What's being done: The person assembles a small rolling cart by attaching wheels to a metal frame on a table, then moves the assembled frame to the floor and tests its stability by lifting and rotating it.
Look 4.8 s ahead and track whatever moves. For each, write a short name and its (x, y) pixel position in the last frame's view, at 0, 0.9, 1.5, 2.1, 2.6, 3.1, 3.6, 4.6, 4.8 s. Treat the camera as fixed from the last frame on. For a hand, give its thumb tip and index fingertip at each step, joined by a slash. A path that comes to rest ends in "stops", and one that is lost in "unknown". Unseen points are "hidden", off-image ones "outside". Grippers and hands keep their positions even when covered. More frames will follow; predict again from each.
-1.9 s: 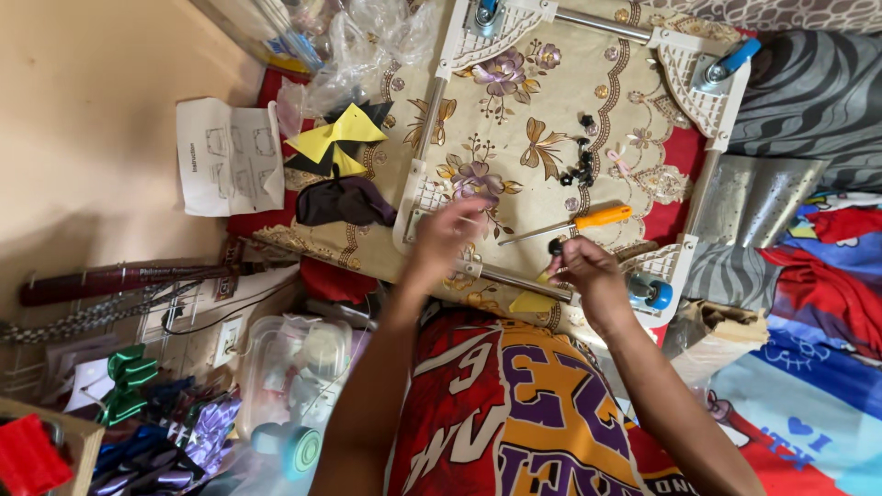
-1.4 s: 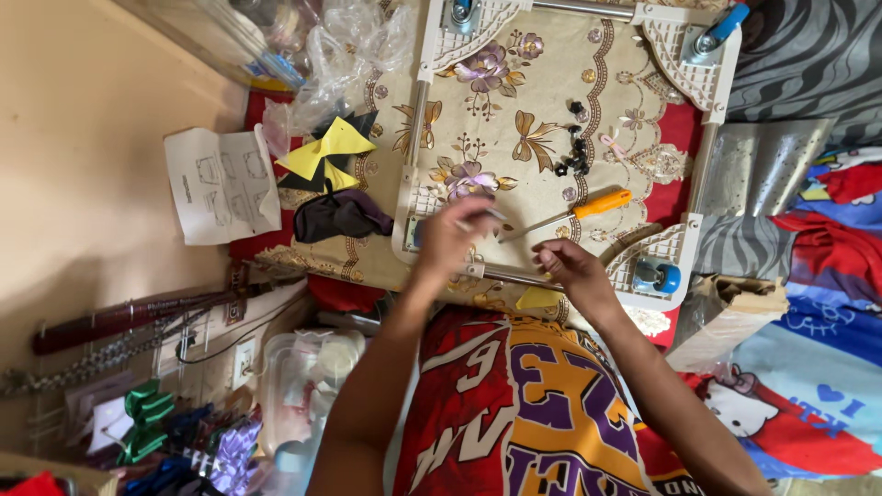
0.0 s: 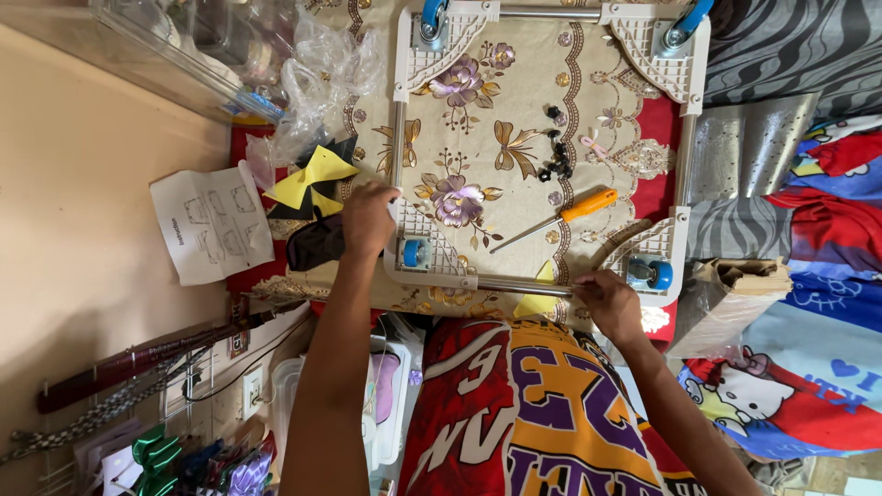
purple and grey cloth: (316, 242) (316, 242) (316, 242) (316, 242) (316, 242) (316, 242) (316, 242) (330, 250) (340, 301)
left hand: (391, 204)/(397, 191) (394, 203)/(392, 189) (392, 202)/(393, 188) (399, 192)/(382, 190) (396, 194)/(399, 192) (395, 195)/(385, 188) (395, 200)/(398, 192) (299, 246)/(299, 253) (269, 294)/(286, 273)
right hand: (577, 288)/(580, 280) (577, 289)/(580, 281) (577, 290)/(580, 280) (576, 290)/(579, 281) (577, 291)/(579, 282) (579, 291)/(581, 283) (579, 291)/(580, 283) (559, 194)/(557, 175) (555, 188)/(549, 174)

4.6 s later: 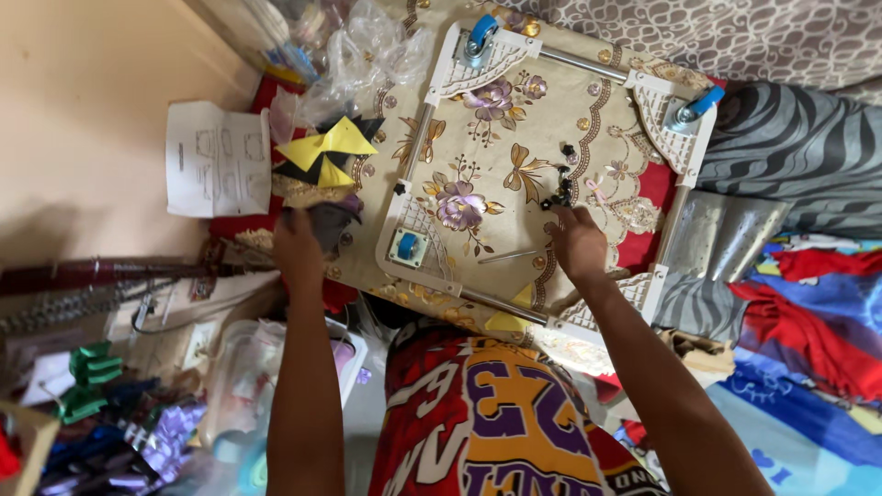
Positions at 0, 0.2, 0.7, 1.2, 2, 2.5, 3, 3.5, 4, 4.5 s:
purple and grey cloth: (328, 220) (327, 268) (453, 307) (545, 273) (529, 305) (506, 301) (290, 212) (313, 216) stops
black star knob screw: (546, 204) (548, 208) (533, 217) hidden hidden hidden (462, 273) (443, 279) hidden hidden
left hand: (301, 207)/(297, 215) (263, 240)/(284, 226) (432, 300)/(437, 262) (554, 290)/(557, 275) (537, 290)/(546, 286) (510, 298)/(518, 290) (294, 213)/(293, 208) (373, 232)/(355, 219) (375, 234)/(366, 227) (384, 254)/(373, 222)
right hand: (552, 227)/(555, 210) (549, 222)/(548, 208) (540, 222)/(540, 212) (570, 291)/(576, 280) (550, 319)/(552, 297) (528, 312)/(527, 289) (465, 281)/(459, 267) (446, 285)/(439, 275) (457, 294)/(441, 281) (451, 293)/(460, 289)

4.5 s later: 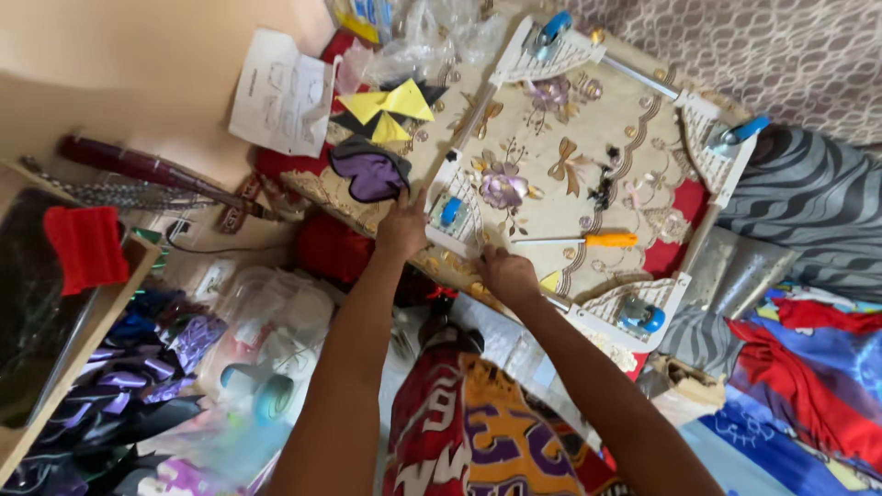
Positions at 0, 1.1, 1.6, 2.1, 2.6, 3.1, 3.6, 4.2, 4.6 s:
right hand: (481, 274)/(490, 272) (478, 280)/(504, 282) (486, 278)/(479, 260) (479, 275)/(491, 269) (486, 271)/(474, 259) (489, 269)/(477, 257) (499, 269)/(473, 255) (495, 269)/(479, 258) (473, 266)/(484, 267)

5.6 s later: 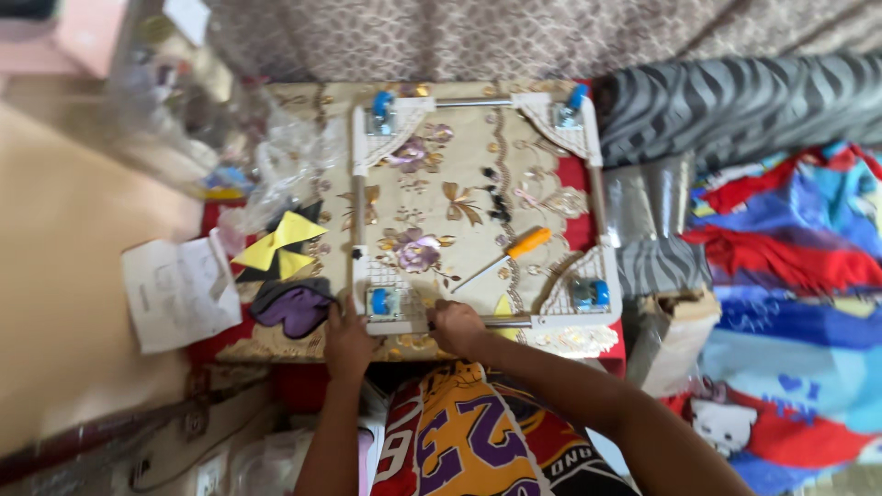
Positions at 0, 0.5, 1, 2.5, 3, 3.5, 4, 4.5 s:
left hand: (376, 328)/(350, 297) (363, 320)/(353, 299) (368, 318)/(347, 304) (379, 275)/(367, 267) stops
right hand: (433, 337)/(433, 319) (519, 217)/(516, 212) (495, 248)/(485, 229) (610, 257)/(623, 254) (631, 231)/(637, 256) (640, 234)/(644, 227) (621, 256)/(615, 247) (615, 256)/(620, 249)

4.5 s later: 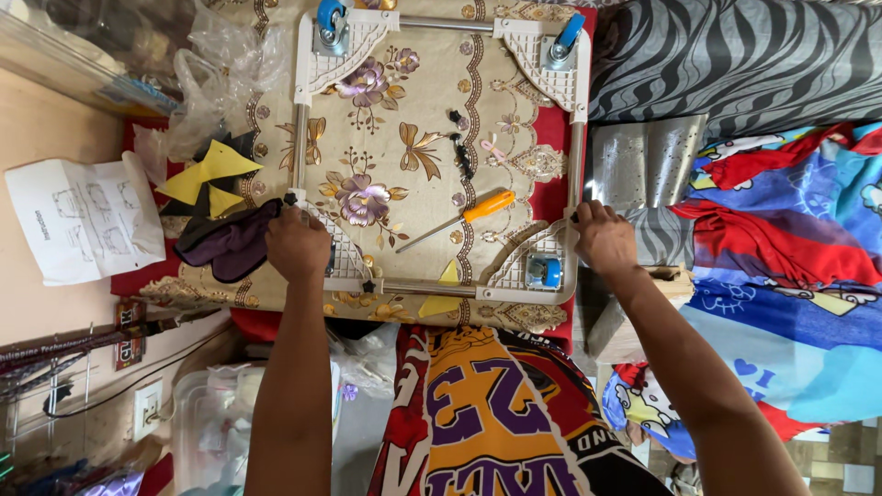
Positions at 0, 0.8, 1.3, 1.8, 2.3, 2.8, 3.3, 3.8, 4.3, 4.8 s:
black star knob screw: hidden hidden hidden hidden (457, 197) (563, 117) (584, 98) stops
left hand: (312, 221)/(297, 213) (310, 220)/(292, 211) (419, 193)/(436, 174) (449, 168)/(452, 159) (433, 168)/(427, 157) (415, 158)/(410, 141) (418, 150)/(412, 136) stops
right hand: (575, 224)/(582, 217) (564, 214)/(570, 206) (462, 190)/(459, 177) (451, 181)/(457, 170) (458, 205)/(460, 194) (563, 115)/(564, 110) (585, 104)/(586, 88) (579, 108)/(584, 101) (587, 110)/(582, 101) (567, 100)/(588, 103)

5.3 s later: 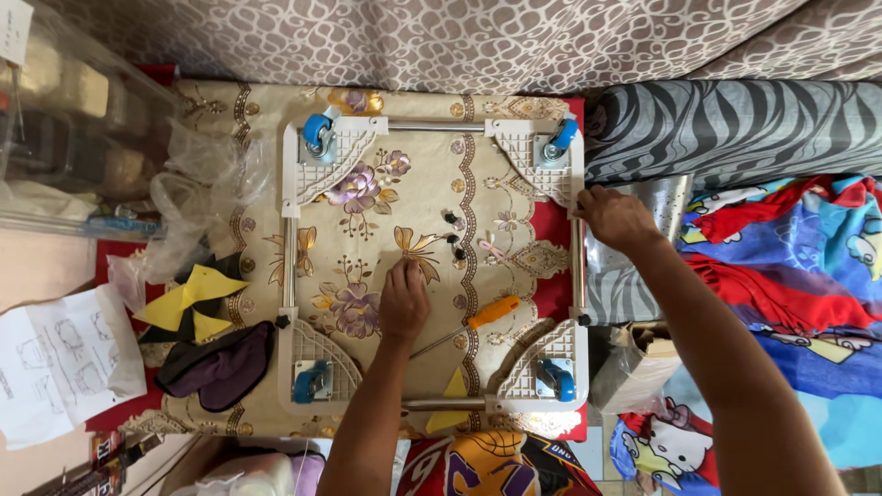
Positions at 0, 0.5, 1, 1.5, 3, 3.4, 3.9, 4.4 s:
black star knob screw: (580, 204) (584, 204) (584, 203) (583, 206) (598, 193) (589, 202) (588, 199) (580, 196)
right hand: (573, 210)/(589, 202) (567, 201)/(589, 210) (573, 208)/(581, 205) (582, 210)/(604, 216) (595, 203)/(590, 188) (594, 208)/(592, 193) (589, 208)/(586, 192) (585, 203)/(580, 189)

